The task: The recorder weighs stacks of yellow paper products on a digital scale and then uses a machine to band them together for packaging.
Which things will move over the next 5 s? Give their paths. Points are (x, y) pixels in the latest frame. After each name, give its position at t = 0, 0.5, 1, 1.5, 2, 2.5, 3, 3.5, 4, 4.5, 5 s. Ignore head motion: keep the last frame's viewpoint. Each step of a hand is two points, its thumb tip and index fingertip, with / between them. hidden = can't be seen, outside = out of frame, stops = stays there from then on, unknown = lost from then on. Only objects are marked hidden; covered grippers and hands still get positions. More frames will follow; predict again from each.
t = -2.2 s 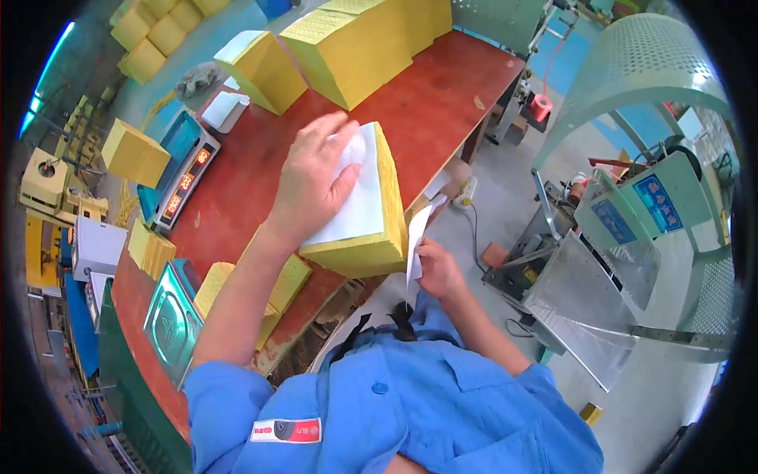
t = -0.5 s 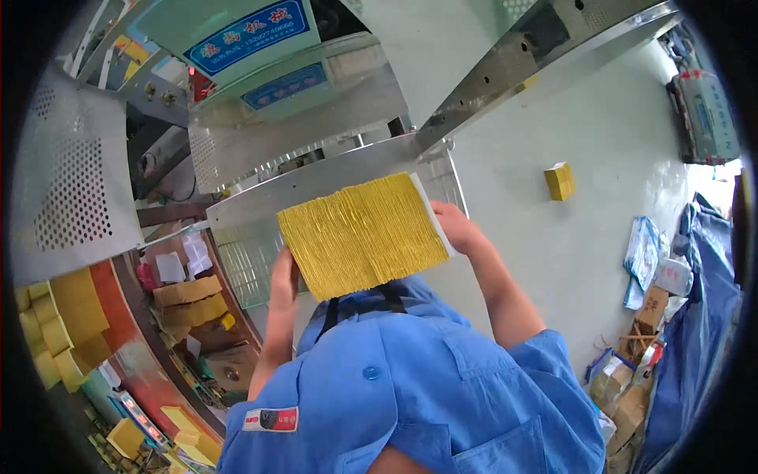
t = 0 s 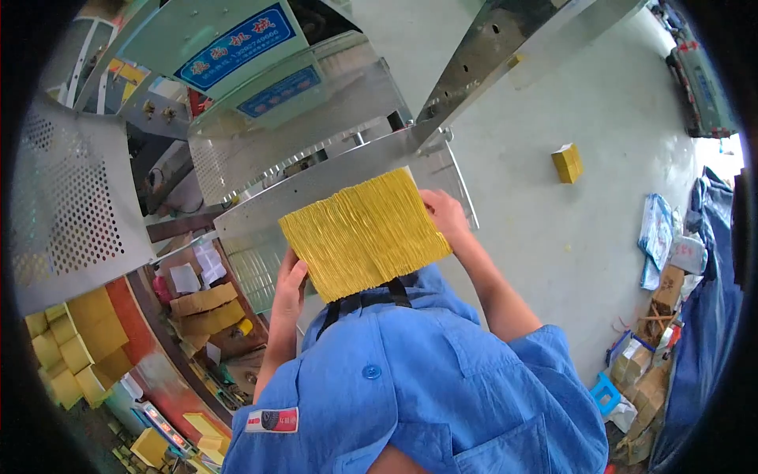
stack of yellow paper: (364, 233) (363, 235) (369, 227) (368, 222) (360, 204) (355, 171) (368, 166) (349, 170) (358, 171) (377, 159) (367, 169)
left hand: (301, 263)/(305, 240) (301, 261)/(304, 242) (314, 252)/(313, 235) (336, 254)/(322, 229) (346, 253)/(333, 241) (343, 218)/(329, 207) (350, 216)/(323, 193) (345, 221)/(318, 194) (347, 222)/(314, 196) (343, 219)/(319, 198) (342, 224)/(312, 199)
right hand: (424, 207)/(415, 192) (416, 204)/(408, 198) (420, 192)/(410, 185) (426, 195)/(415, 190) (430, 196)/(422, 177) (419, 166)/(413, 149) (436, 190)/(437, 149) (339, 188)/(326, 116) (288, 190)/(269, 114) (291, 220)/(275, 163) (449, 173)/(442, 146)

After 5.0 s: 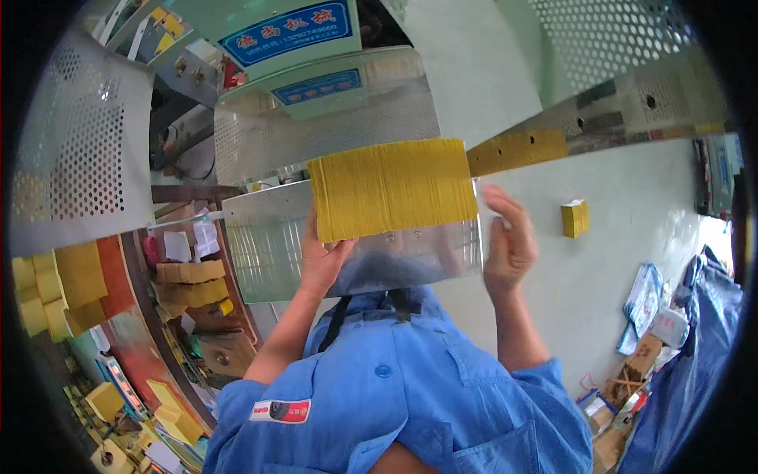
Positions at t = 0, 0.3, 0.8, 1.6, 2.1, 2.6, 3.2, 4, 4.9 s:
stack of yellow paper: (393, 190) (395, 188) (373, 222) (373, 222) (372, 165) (366, 158) (368, 154) (384, 145) (347, 241)
left hand: (355, 237)/(331, 205) (354, 237)/(337, 204) (313, 222)/(315, 216) (299, 222)/(318, 209) (310, 170)/(318, 152) (312, 174)/(311, 150) (318, 170)/(316, 148) (339, 157)/(334, 135) (264, 254)/(279, 251)
right hand: (479, 221)/(480, 195) (449, 223)/(448, 204) (423, 220)/(427, 196) (442, 218)/(432, 197) (441, 158)/(426, 138) (438, 151)/(423, 132) (439, 151)/(423, 124) (445, 150)/(430, 132) (419, 218)/(412, 212)

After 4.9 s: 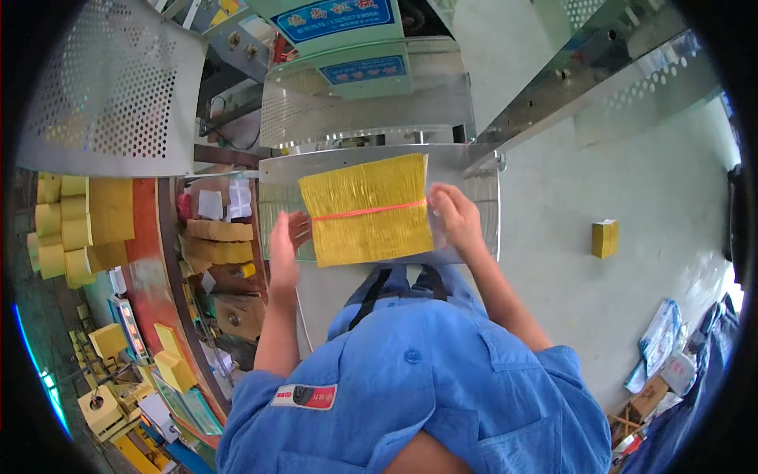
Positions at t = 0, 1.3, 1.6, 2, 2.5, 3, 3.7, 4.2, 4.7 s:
stack of yellow paper: (368, 211) (604, 332) (620, 326) (625, 308) (605, 274) stops
left hand: (289, 214)/(304, 216) (599, 280)/(592, 282) (625, 284)/(618, 287) (630, 282)/(619, 287) (606, 250)/(595, 254) (601, 260)/(595, 252) (600, 257)/(605, 253) (610, 256)/(614, 247) (704, 319)/(701, 323)
right hand: (439, 197)/(434, 192) (605, 356)/(603, 341) (615, 348)/(611, 340) (616, 323)/(612, 321) (603, 286)/(601, 286) (591, 280)/(590, 281) (591, 280)/(588, 281) (572, 302)/(568, 305) (621, 327)/(620, 321)

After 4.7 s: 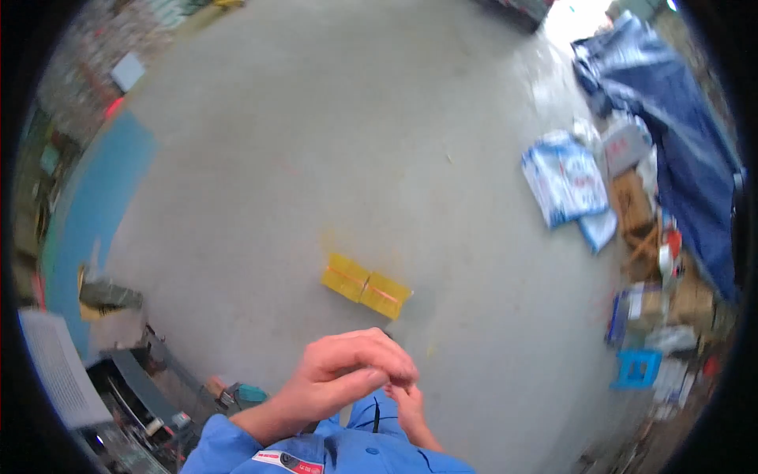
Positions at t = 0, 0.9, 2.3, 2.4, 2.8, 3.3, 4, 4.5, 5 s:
right hand: (394, 387)/(391, 379) outside outside outside outside outside stops

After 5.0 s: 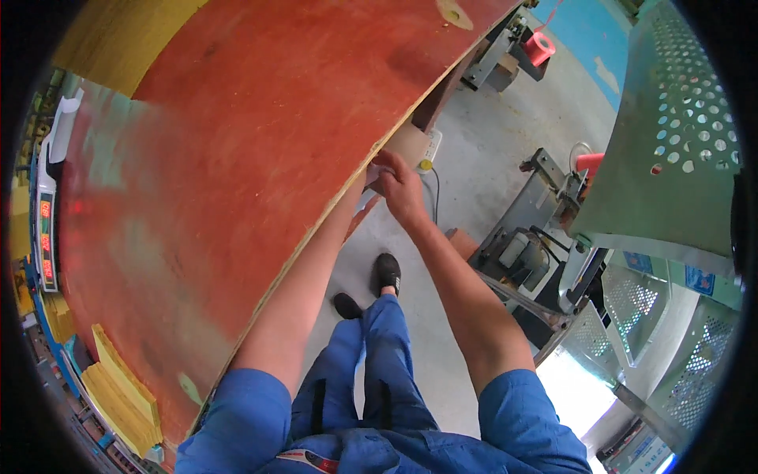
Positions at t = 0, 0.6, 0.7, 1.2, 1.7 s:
left hand: (362, 149)/(360, 145) (352, 142)/(355, 144) (353, 142)/(357, 145) (355, 143)/(356, 148) (367, 174)/(364, 171)
right hand: (384, 174)/(378, 156) (376, 171)/(366, 156) (377, 171)/(367, 156) (380, 171)/(371, 156) (388, 169)/(392, 151)

